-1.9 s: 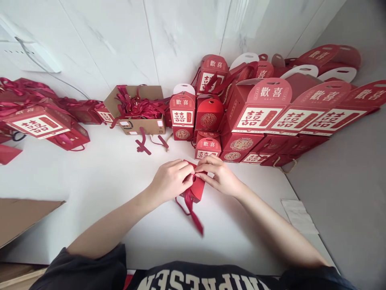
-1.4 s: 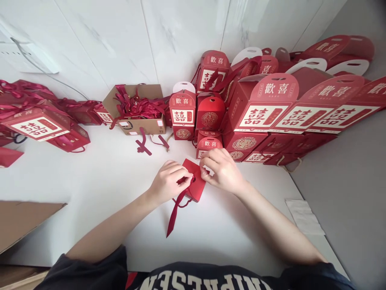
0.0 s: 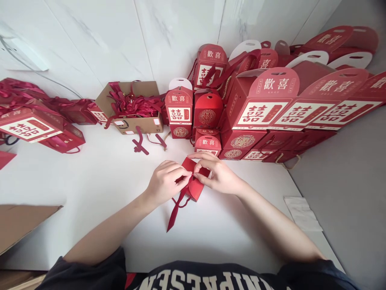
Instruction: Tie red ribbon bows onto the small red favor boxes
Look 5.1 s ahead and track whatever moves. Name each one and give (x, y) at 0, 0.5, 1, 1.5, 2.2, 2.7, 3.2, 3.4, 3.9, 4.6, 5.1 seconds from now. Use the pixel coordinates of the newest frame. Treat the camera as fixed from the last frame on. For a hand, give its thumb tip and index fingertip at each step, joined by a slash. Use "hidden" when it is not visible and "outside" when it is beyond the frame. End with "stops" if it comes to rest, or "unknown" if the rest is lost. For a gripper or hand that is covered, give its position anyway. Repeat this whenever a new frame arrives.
red satin ribbon: (183, 192) (184, 193) (185, 192) (185, 192) (187, 191) (189, 191) (188, 188) (189, 187) (212, 168) (202, 176) (194, 180)
left hand: (188, 173)/(189, 178) (189, 175)/(189, 179) (189, 175)/(190, 180) (189, 175)/(190, 179) (189, 175)/(191, 176) (189, 175)/(190, 178) (187, 173)/(188, 175) (187, 174)/(188, 177) (190, 179)/(193, 182) (188, 180)/(196, 181) (191, 182)/(183, 184)
right hand: (199, 176)/(197, 176) (200, 172)/(197, 173) (202, 170)/(198, 170) (199, 174)/(194, 174) (200, 173)/(195, 171) (198, 175)/(196, 174) (196, 172)/(195, 171) (199, 171)/(195, 172) (240, 155)/(230, 149) (204, 167)/(213, 179) (198, 177)/(206, 181)

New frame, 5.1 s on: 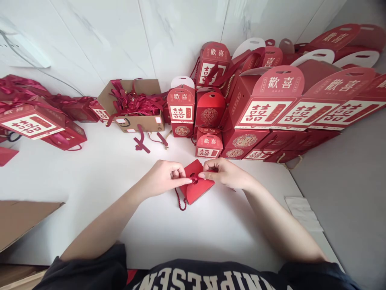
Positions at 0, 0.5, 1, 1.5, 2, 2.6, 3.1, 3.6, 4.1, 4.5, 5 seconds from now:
small red favor box: (197, 182) (196, 182) (193, 177) (193, 177) (194, 175) (194, 175) (194, 181) (192, 182) (199, 177) (198, 175) (197, 171)
red satin ribbon: (195, 178) (194, 178) (193, 171) (190, 173) (192, 171) (192, 171) (193, 172) (193, 173) (194, 170) (197, 169) (196, 166)
left hand: (192, 181)/(184, 183) (185, 180)/(175, 186) (186, 171)/(175, 179) (186, 185)/(172, 181) (187, 177)/(180, 175) (178, 175)/(175, 179) (181, 180)/(181, 184) (190, 169)/(189, 174) (188, 170)/(177, 179) (192, 172)/(185, 166) (190, 164)/(181, 173)
right hand: (200, 176)/(207, 179) (203, 173)/(216, 179) (201, 171)/(210, 179) (201, 167)/(210, 174) (203, 167)/(213, 172) (206, 167)/(214, 173) (203, 170)/(211, 174) (204, 170)/(209, 176) (205, 171)/(210, 180) (204, 171)/(210, 179) (203, 168)/(211, 176)

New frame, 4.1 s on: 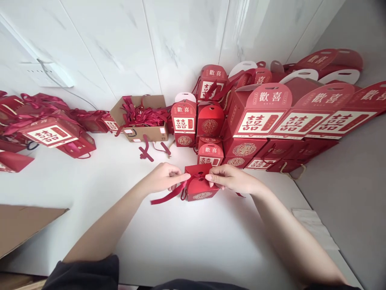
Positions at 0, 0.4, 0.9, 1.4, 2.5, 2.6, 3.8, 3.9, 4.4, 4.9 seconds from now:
left hand: (190, 176)/(179, 186) (194, 179)/(188, 173) (192, 171)/(183, 180) (188, 179)/(181, 186) (181, 175)/(177, 180) (178, 169)/(172, 177) (195, 182)/(194, 187) (196, 180)/(195, 185) (194, 178)/(193, 181) (196, 184)/(196, 180)
right hand: (206, 178)/(212, 188) (205, 178)/(211, 186) (205, 175)/(212, 183) (209, 174)/(218, 181) (206, 175)/(215, 182) (207, 173)/(217, 182) (205, 175)/(213, 181) (205, 175)/(213, 181) (214, 182)/(213, 186) (203, 179)/(197, 178)

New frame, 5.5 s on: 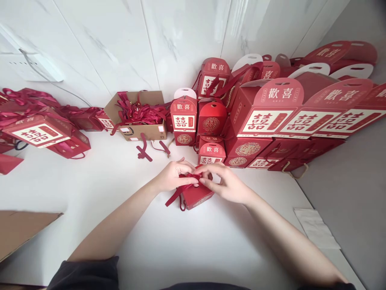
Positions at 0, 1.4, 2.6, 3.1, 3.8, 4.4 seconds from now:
small red favor box: (197, 190) (198, 189) (198, 184) (194, 188) (192, 183) (194, 185)
left hand: (199, 183)/(197, 184) (197, 175)/(190, 180) (188, 176)/(180, 173) (186, 187)/(175, 187) (186, 176)/(176, 180) (188, 172)/(175, 181)
right hand: (202, 178)/(195, 175) (198, 178)/(199, 180) (212, 169)/(214, 172) (207, 190)/(215, 188) (203, 195)/(207, 184) (207, 177)/(212, 183)

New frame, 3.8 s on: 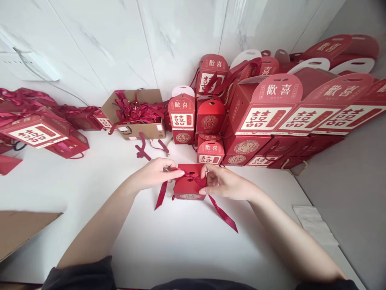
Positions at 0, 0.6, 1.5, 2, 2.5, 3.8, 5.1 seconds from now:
small red favor box: (190, 182) (192, 184) (195, 183) (192, 187) (193, 190) (197, 187) (195, 190)
red satin ribbon: (190, 177) (192, 178) (192, 178) (195, 180) (193, 183) (197, 180) (188, 182)
left hand: (184, 175)/(174, 179) (186, 171)/(173, 180) (174, 189)/(173, 190) (184, 177)/(184, 182) (179, 183)/(176, 189) (183, 195)/(185, 193) (195, 187)/(193, 184)
right hand: (201, 193)/(205, 183) (205, 175)/(210, 181) (210, 176)/(213, 178) (210, 181)/(211, 185) (210, 180)/(212, 185) (209, 175)/(216, 181) (197, 182)/(189, 181)

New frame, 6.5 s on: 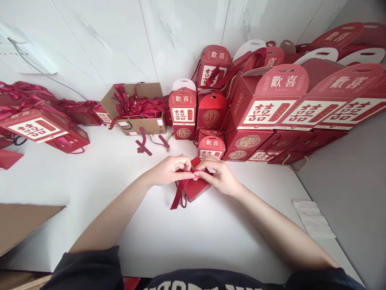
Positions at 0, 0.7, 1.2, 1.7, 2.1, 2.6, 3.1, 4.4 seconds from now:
left hand: (195, 176)/(188, 174) (197, 178)/(189, 173) (196, 181)/(193, 173) (182, 171)/(175, 169) (182, 189)/(172, 180) (179, 197)/(170, 197) (185, 184)/(177, 182) (197, 177)/(195, 182)
right hand: (196, 173)/(196, 176) (201, 176)/(198, 178) (200, 176)/(198, 172) (213, 161)/(212, 165) (204, 175)/(216, 176) (208, 177)/(218, 180) (210, 177)/(218, 180) (208, 170)/(213, 175)

